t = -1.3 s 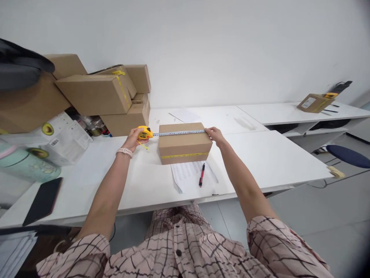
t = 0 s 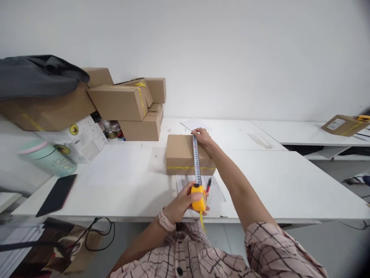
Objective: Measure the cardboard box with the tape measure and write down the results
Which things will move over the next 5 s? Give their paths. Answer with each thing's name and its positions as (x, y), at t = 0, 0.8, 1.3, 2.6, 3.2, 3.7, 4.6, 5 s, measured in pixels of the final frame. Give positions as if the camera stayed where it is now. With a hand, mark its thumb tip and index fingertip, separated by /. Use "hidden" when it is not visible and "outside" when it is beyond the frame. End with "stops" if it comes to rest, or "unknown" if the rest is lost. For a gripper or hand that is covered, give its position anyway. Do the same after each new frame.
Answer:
yellow tape measure: (198, 198) (194, 184) (166, 166) (192, 189) (195, 188) (196, 189) (191, 208) (194, 223)
cardboard box with yellow tape stripe: (188, 154) (188, 154) (194, 154) (189, 140) (189, 139) (188, 140) (191, 154) (191, 154)
left hand: (204, 195)/(202, 189) (199, 178)/(199, 178) (170, 161)/(167, 158) (199, 189)/(194, 182) (202, 191)/(197, 180) (201, 192)/(197, 181) (199, 220)/(193, 197) (201, 243)/(193, 202)
right hand: (192, 133)/(194, 135) (196, 126)/(197, 131) (213, 146)/(211, 142) (196, 121)/(200, 131) (197, 119)/(200, 129) (194, 121)/(200, 129) (218, 152)/(209, 150) (216, 191)/(211, 204)

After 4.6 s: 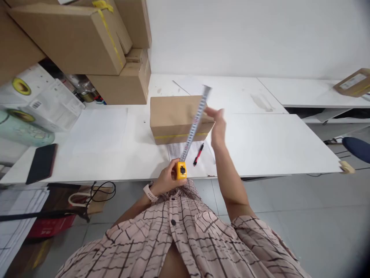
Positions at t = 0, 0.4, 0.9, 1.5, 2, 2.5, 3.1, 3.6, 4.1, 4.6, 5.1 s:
yellow tape measure: (181, 171) (183, 183) (177, 111) stops
red and black pen: (198, 154) (198, 154) (199, 155) (216, 158) (211, 153) (210, 148) stops
left hand: (187, 181)/(183, 161) (188, 198)/(182, 166) (182, 121)/(177, 102) (196, 166)/(197, 154) (198, 178)/(199, 161) stops
right hand: (213, 114)/(203, 113) (206, 156)/(200, 168) (195, 150)/(202, 147) (216, 157)/(217, 152) (196, 147)/(197, 153) (197, 148)/(202, 153) stops

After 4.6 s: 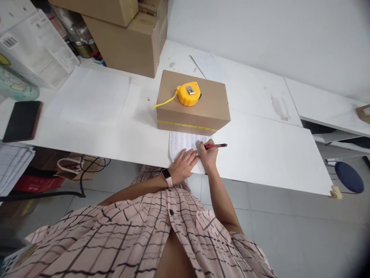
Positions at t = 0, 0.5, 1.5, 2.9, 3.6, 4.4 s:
yellow tape measure: (189, 94) (189, 94) (189, 94) (196, 134) (153, 77) (148, 77)
red and black pen: (214, 146) (215, 146) (215, 145) (199, 153) stops
left hand: (193, 171)/(198, 156) (193, 171)/(199, 156) (193, 171)/(199, 156) (204, 142)/(203, 115) (157, 73)/(152, 62) (151, 68)/(150, 69)
right hand: (202, 143)/(205, 149) (203, 143)/(206, 149) (203, 144)/(206, 149) (217, 147)/(209, 140) (243, 99)/(242, 110) (221, 96)/(220, 100)

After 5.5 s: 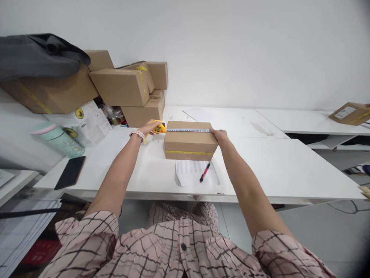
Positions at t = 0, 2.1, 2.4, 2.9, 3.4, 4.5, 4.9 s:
yellow tape measure: (160, 128) (166, 145) (167, 132) (203, 177) (204, 182) (173, 152) (170, 159)
cardboard box with yellow tape stripe: (190, 141) (195, 142) (195, 136) (192, 135) (192, 135) (197, 133) (198, 129)
left hand: (162, 122)/(160, 122) (166, 137)/(166, 138) (171, 122)/(168, 125) (209, 171)/(205, 169) (211, 179)/(207, 174) (178, 149)/(172, 145) (177, 158)/(171, 152)
right hand: (210, 129)/(213, 131) (214, 128)/(213, 126) (208, 117)/(208, 123) (210, 113)/(205, 123) (202, 116)/(203, 123) (223, 125)/(229, 120) (223, 141)/(223, 137)

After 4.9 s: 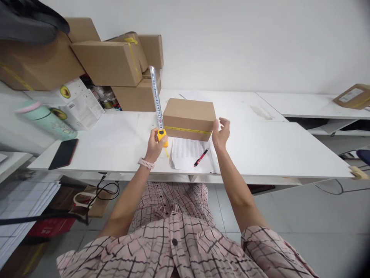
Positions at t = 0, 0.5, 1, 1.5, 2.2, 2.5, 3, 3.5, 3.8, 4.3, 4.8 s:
yellow tape measure: (162, 138) (181, 196) (179, 139) (188, 109) (192, 102) stops
red and black pen: (201, 158) (201, 158) (202, 157) (206, 163) (222, 156) (223, 145) (227, 150) stops
left hand: (168, 137)/(164, 131) (186, 207)/(189, 182) (186, 150)/(179, 126) (194, 117)/(192, 102) (204, 116)/(199, 100) (211, 177)/(210, 161) (207, 172)/(212, 160) stops
right hand: (218, 120)/(219, 116) (232, 159)/(229, 154) (205, 148)/(207, 149) (211, 154)/(209, 151) (219, 150)/(219, 151) (214, 136)/(211, 141) (212, 144)/(217, 149) stops

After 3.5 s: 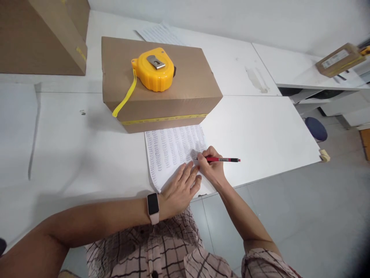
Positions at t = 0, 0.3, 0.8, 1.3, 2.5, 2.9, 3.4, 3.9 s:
red and black pen: (219, 159) (218, 160) (220, 159) (220, 159) (222, 158) (222, 158) (228, 161) (194, 154)
left hand: (194, 193)/(199, 176) (194, 192)/(200, 176) (194, 192)/(199, 176) (194, 192)/(199, 176) (194, 192)/(200, 176) (194, 192)/(200, 176) (193, 194)/(200, 177) (193, 204)/(201, 179)
right hand: (199, 154)/(205, 161) (197, 155)/(204, 162) (199, 154)/(206, 161) (199, 155)/(206, 161) (201, 154)/(208, 160) (201, 153)/(208, 159) (209, 148)/(212, 155) (205, 151)/(197, 140)

